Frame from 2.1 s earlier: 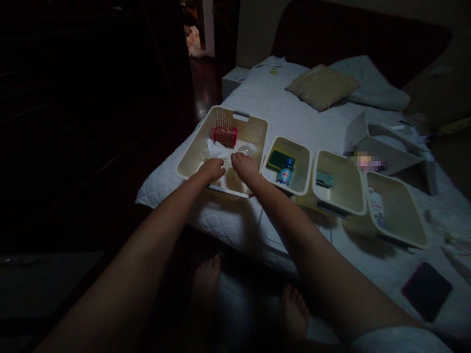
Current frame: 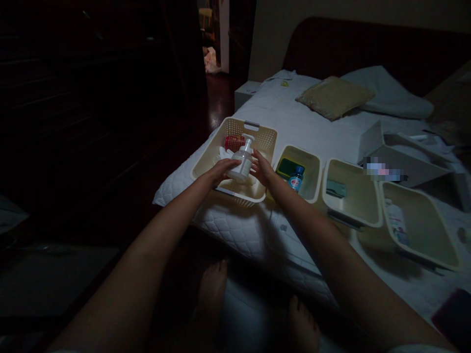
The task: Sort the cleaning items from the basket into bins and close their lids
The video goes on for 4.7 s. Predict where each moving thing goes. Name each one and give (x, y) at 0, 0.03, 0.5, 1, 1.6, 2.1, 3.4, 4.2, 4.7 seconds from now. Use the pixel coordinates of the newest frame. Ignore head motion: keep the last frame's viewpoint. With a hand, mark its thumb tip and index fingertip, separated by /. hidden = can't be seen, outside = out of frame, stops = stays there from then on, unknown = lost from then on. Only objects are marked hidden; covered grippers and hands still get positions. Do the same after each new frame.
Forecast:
clear pump bottle with white label: (242, 162) (242, 162) (243, 167) (249, 169) (248, 166) (247, 169) (243, 167) stops
left hand: (241, 161)/(243, 163) (241, 161)/(243, 163) (242, 165)/(245, 166) (248, 169)/(246, 168) (252, 174)/(244, 165) (249, 175)/(242, 167) (241, 162)/(243, 164) (251, 175)/(244, 166) (248, 173)/(241, 168)

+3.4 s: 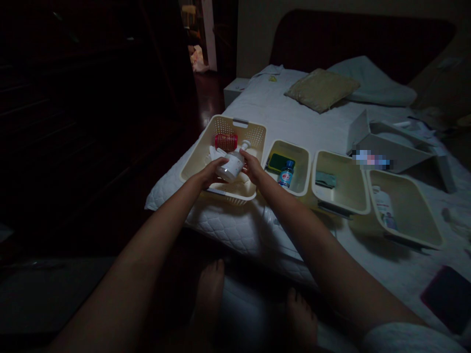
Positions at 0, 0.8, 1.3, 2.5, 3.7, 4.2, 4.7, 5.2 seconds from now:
left hand: (228, 160)/(232, 162) (239, 172)/(233, 164) (237, 171)/(231, 166) unknown

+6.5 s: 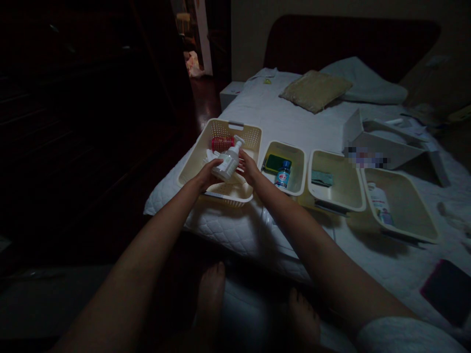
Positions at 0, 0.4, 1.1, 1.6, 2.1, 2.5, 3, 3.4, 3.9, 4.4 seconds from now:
left hand: (222, 160)/(228, 162) (225, 162)/(230, 166) (231, 165)/(226, 164) (235, 172)/(228, 167) (230, 166)/(227, 167) (223, 161)/(226, 161) (221, 161)/(226, 163) (223, 161)/(227, 163) (233, 167)/(227, 163) (235, 173)/(227, 167)

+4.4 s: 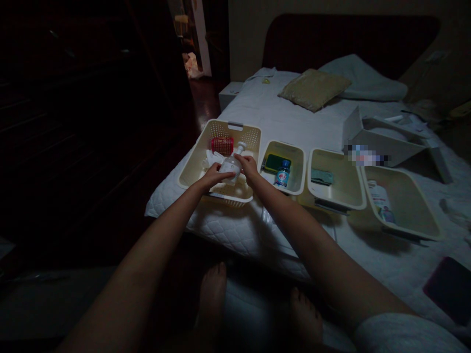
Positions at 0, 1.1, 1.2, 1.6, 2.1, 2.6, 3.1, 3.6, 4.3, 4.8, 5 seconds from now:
clear pump bottle with white label: (232, 167) (230, 166) (229, 165) (230, 165) (230, 166) (229, 165) (246, 152) (335, 139) (421, 187) (395, 195) (389, 195)
left hand: (235, 173)/(227, 168) (228, 166)/(230, 166) (229, 167)/(232, 167) (230, 168)/(230, 168) (231, 170)/(228, 169) (230, 171)/(225, 170) (246, 160)/(239, 155) (332, 150)/(314, 146) (421, 200)/(401, 189) (392, 223)/(384, 226) (389, 222)/(382, 226)
right hand: (235, 154)/(241, 158) (233, 153)/(231, 157) (234, 153)/(231, 158) (234, 153)/(233, 158) (232, 156)/(231, 160) (227, 158)/(227, 162) (244, 145)/(243, 146) (340, 131)/(330, 134) (431, 179)/(416, 183) (393, 188)/(385, 190) (382, 189)/(377, 190)

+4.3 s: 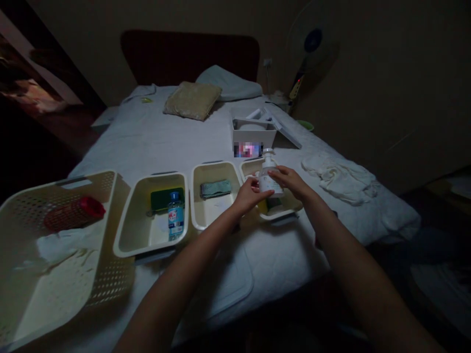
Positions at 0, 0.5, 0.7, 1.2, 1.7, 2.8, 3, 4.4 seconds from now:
clear pump bottle with white label: (269, 178) (262, 189) (261, 190) (260, 192) (258, 191) (259, 196) stops
translucent white disposable glove: (65, 263) (65, 263) (65, 263) (65, 263) (65, 263) (65, 263) (65, 263) (59, 271)
left hand: (272, 191)/(262, 184) (268, 219)/(267, 222) (266, 219)/(266, 222) (267, 221)/(266, 224) (266, 220)/(267, 223) (116, 232)/(124, 224) (62, 255)/(76, 241) (16, 308)/(14, 296)
right hand: (268, 172)/(267, 174) (258, 185)/(258, 186) (254, 188)/(255, 187) (251, 189)/(255, 189) (255, 182)/(256, 191) (166, 219)/(168, 202) (121, 236)/(126, 214) (91, 262)/(106, 242)

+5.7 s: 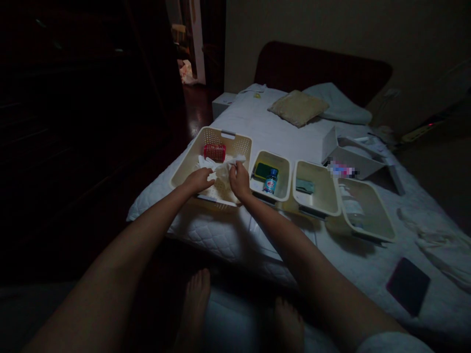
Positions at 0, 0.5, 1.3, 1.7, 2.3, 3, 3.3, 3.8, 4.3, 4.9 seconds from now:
translucent white disposable glove: (227, 169) (236, 172) (225, 174) (222, 177) (221, 167) (234, 178) (231, 182) (232, 178) (230, 177) (215, 169)
left hand: (214, 181)/(213, 174) (232, 183)/(235, 181) (220, 174)/(222, 175) (218, 165)/(217, 168) unknown
right hand: (234, 166)/(231, 166) (236, 173)/(233, 178) (226, 176)/(229, 171) (228, 178)/(228, 172) (240, 170)/(236, 169) (232, 166)/(233, 168) (229, 167)/(232, 168) (242, 164)/(244, 164) (238, 165)/(240, 164) (232, 166)/(231, 165)

